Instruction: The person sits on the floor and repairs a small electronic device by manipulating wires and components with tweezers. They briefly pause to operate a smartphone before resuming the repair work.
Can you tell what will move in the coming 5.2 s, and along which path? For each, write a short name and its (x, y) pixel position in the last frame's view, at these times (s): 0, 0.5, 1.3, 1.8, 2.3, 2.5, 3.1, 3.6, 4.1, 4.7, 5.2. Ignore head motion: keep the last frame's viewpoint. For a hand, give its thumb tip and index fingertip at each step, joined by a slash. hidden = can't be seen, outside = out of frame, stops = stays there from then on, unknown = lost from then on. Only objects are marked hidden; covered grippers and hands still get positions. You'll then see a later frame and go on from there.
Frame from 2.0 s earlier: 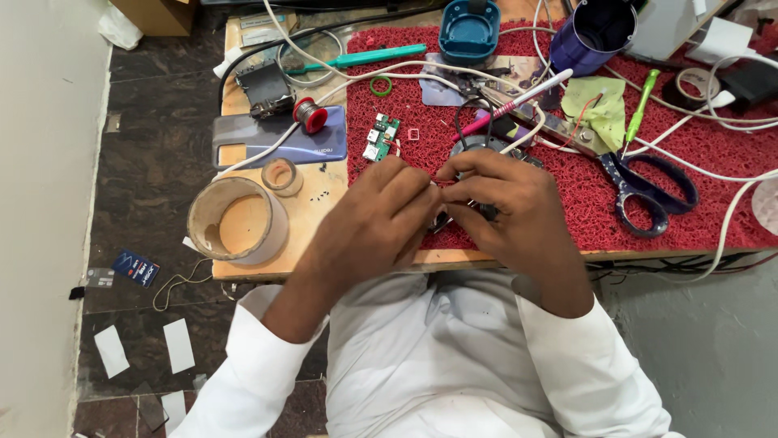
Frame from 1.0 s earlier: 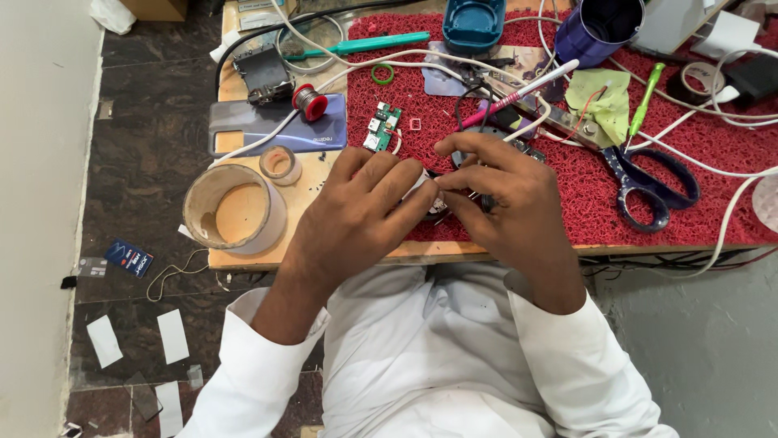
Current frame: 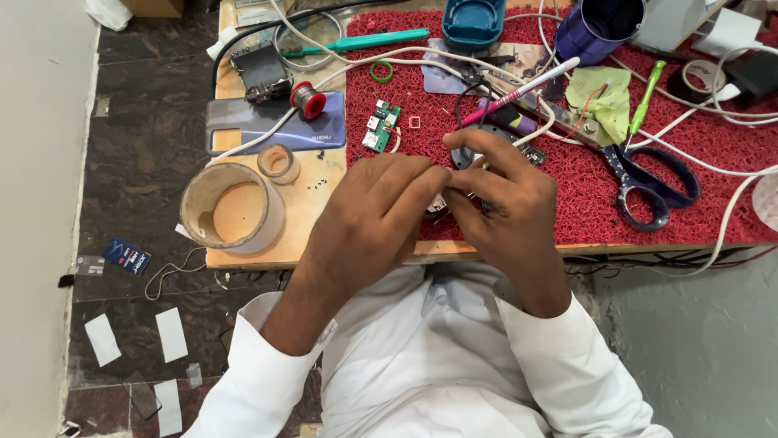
round black speaker base with circuit board and wires: (435, 204) (428, 209) (422, 178) stops
black smartphone: hidden hidden hidden hidden hidden outside outside outside outside (599, 71) (543, 97)
left hand: (423, 202)/(440, 166) (426, 188)/(425, 166) outside outside outside outside outside outside outside outside (486, 15)/outside
right hand: (441, 186)/(445, 172) (438, 188)/(440, 175) outside outside unknown

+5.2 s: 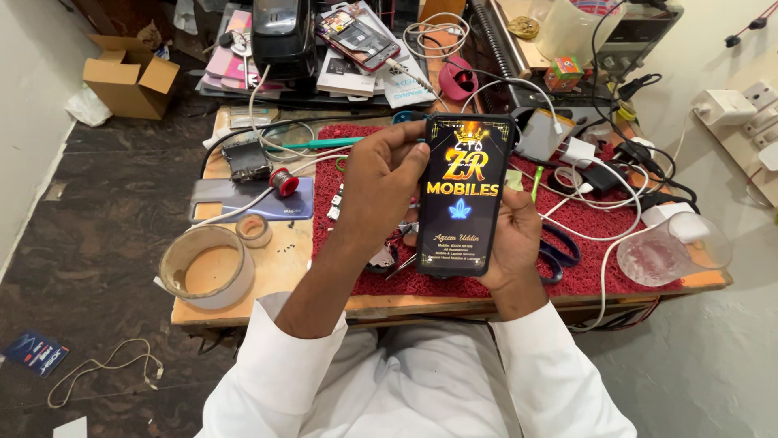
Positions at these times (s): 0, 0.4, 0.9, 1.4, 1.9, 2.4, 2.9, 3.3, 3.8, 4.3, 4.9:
black smartphone: (461, 195) (437, 195) (436, 200) (431, 201) (435, 203) (440, 200) (444, 201) (443, 204) stops
left hand: (425, 146)/(438, 129) (403, 145)/(415, 126) (400, 156)/(411, 137) (396, 156)/(407, 139) (401, 154)/(413, 140) (406, 154)/(418, 142) (412, 135)/(417, 146) (417, 129)/(413, 149) (415, 134)/(416, 148) (406, 132)/(409, 154) (433, 193)/(403, 126)
right hand: (512, 187)/(451, 169) (439, 272)/(447, 180) (444, 233)/(434, 197) (452, 220)/(430, 197) (422, 249)/(438, 194) (460, 233)/(442, 203) (461, 254)/(449, 197) (455, 253)/(449, 197) (460, 230)/(445, 196) stops

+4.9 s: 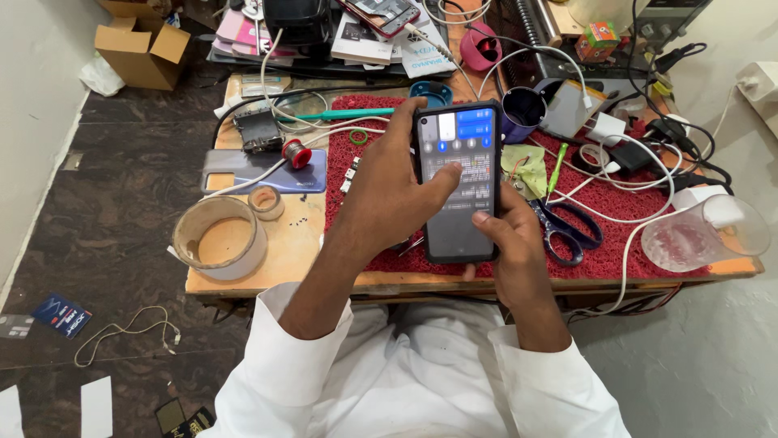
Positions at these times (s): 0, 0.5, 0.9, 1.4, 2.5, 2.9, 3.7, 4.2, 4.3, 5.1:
black smartphone: (458, 184) (460, 179) (461, 177) (458, 176) (460, 177) (456, 177) (442, 181) (490, 93) (477, 50) (376, 25)
left hand: (454, 171)/(422, 98) (465, 154)/(414, 90) (456, 164)/(414, 86) (465, 150)/(418, 89) (459, 159)/(416, 91) (454, 161)/(415, 92) (383, 142)/(412, 112) (361, 218)/(338, 166) (375, 251)/(345, 188) (399, 245)/(379, 209)
right hand: (477, 216)/(466, 180) (473, 220)/(470, 173) (475, 221)/(472, 173) (473, 223)/(471, 175) (472, 223)/(470, 175) (470, 224)/(470, 174) (477, 212)/(449, 165) (566, 62)/(491, 86) (527, 3)/(466, 40) outside/(380, 10)

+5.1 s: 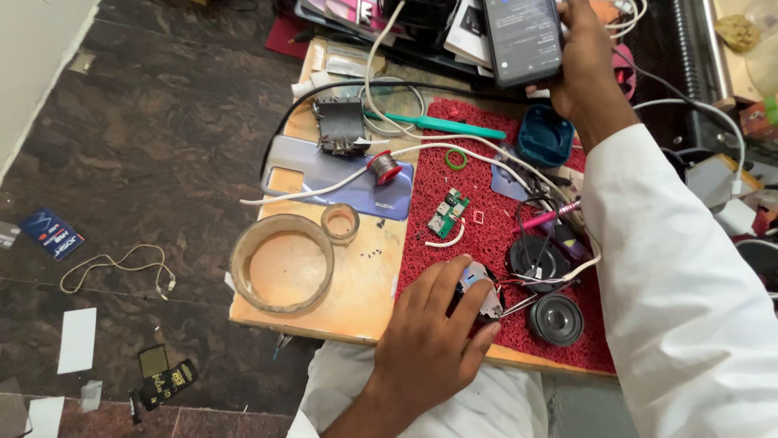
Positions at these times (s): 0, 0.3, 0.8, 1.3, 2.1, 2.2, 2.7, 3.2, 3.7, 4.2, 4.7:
round black speaker base with circuit board and wires: (478, 291) (479, 284) (477, 288) (478, 292) (479, 292) (482, 291) (473, 285) (467, 286) stops
black smartphone: (524, 24) (503, 38) (500, 69) (500, 69) (500, 69) (500, 69) (500, 69) (500, 69) (500, 69) hidden hidden
small round black speaker driver: (556, 320) (556, 320) (556, 320) (556, 320) (556, 320) (556, 320) (556, 320) (566, 326) (572, 325) (577, 330) (582, 336)
left hand: (495, 331)/(485, 282) (496, 324)/(486, 277) (492, 324)/(483, 279) (492, 326)/(480, 281) (493, 321)/(482, 283) (494, 320)/(483, 283) (485, 314)/(475, 279) (481, 313)/(476, 280) (479, 311)/(470, 276) (477, 311)/(467, 274) (464, 321)/(464, 276)
right hand: outside/(534, 7) outside/(524, 9) (624, 27)/(612, 39) (656, 288)/(666, 263) (588, 333)/(595, 324) (597, 343)/(605, 332) (702, 424)/(711, 404) (535, 346)/(583, 308) (547, 336)/(591, 299) (506, 283)/(523, 265) (547, 287)/(560, 285)

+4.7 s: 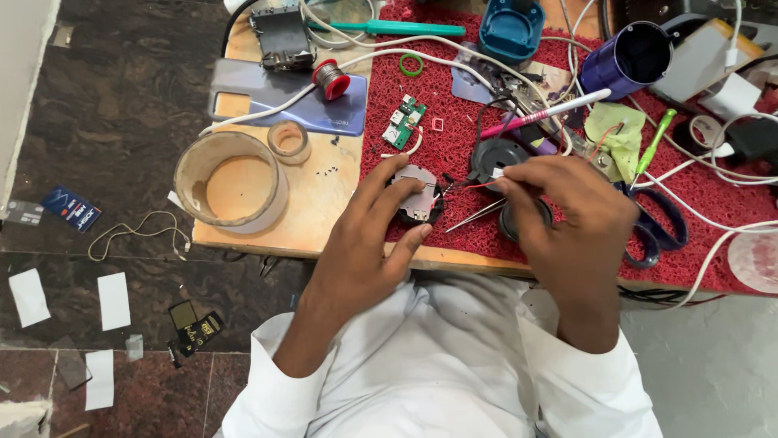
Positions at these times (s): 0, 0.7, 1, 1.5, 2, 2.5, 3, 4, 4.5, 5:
round black speaker base with circuit board and wires: (417, 195) (418, 194) (410, 185) (419, 185) (430, 193) (429, 195) (432, 197) (419, 167) stops
left hand: (423, 232)/(415, 184) (423, 224)/(414, 179) (410, 192)/(407, 166) (394, 167)/(414, 173) (400, 162)/(428, 186) (400, 156)/(430, 188) (400, 165)/(425, 184) (475, 205)/(476, 187) (470, 205)/(475, 193) (471, 207)/(468, 199)
right hand: (503, 180)/(515, 174) (500, 207)/(506, 193) (495, 209)/(503, 200) (491, 210)/(505, 187) (500, 193)/(499, 175) (507, 191)/(513, 166) (520, 199)/(514, 175) (511, 212)/(509, 198) (523, 204)/(518, 192) (526, 198)/(519, 182)

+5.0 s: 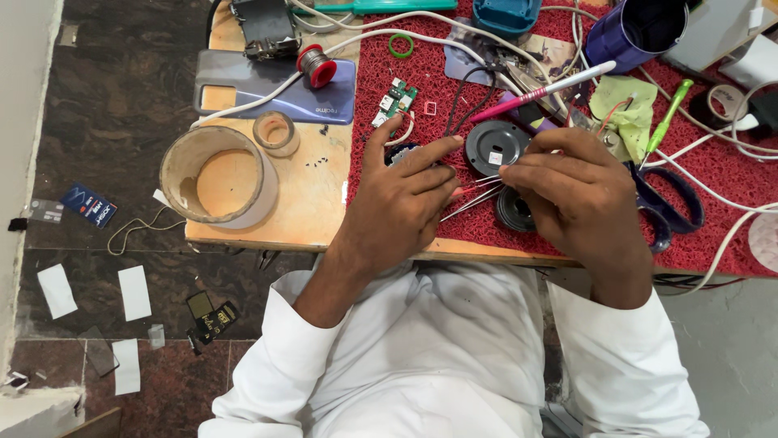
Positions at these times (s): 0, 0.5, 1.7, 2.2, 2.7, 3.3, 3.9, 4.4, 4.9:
round black speaker base with circuit board and wires: (402, 153) hidden (388, 171) (389, 186) (393, 177) (385, 181) (389, 173) (388, 169) (386, 166)
left hand: (457, 196)/(454, 188) (454, 184)/(455, 177) (379, 207)/(371, 160) (390, 233)/(377, 170) (397, 213)/(380, 148) (390, 219)/(374, 150) (397, 215)/(379, 145) (399, 211)/(374, 140) (399, 212)/(374, 138)
right hand: (517, 184)/(508, 168) (564, 146)/(566, 131) (427, 201)/(418, 176) (429, 205)/(427, 193) (443, 183)/(438, 171) (447, 200)/(440, 199) (451, 180)/(444, 179) (453, 186)/(448, 183) (432, 191)/(432, 184)

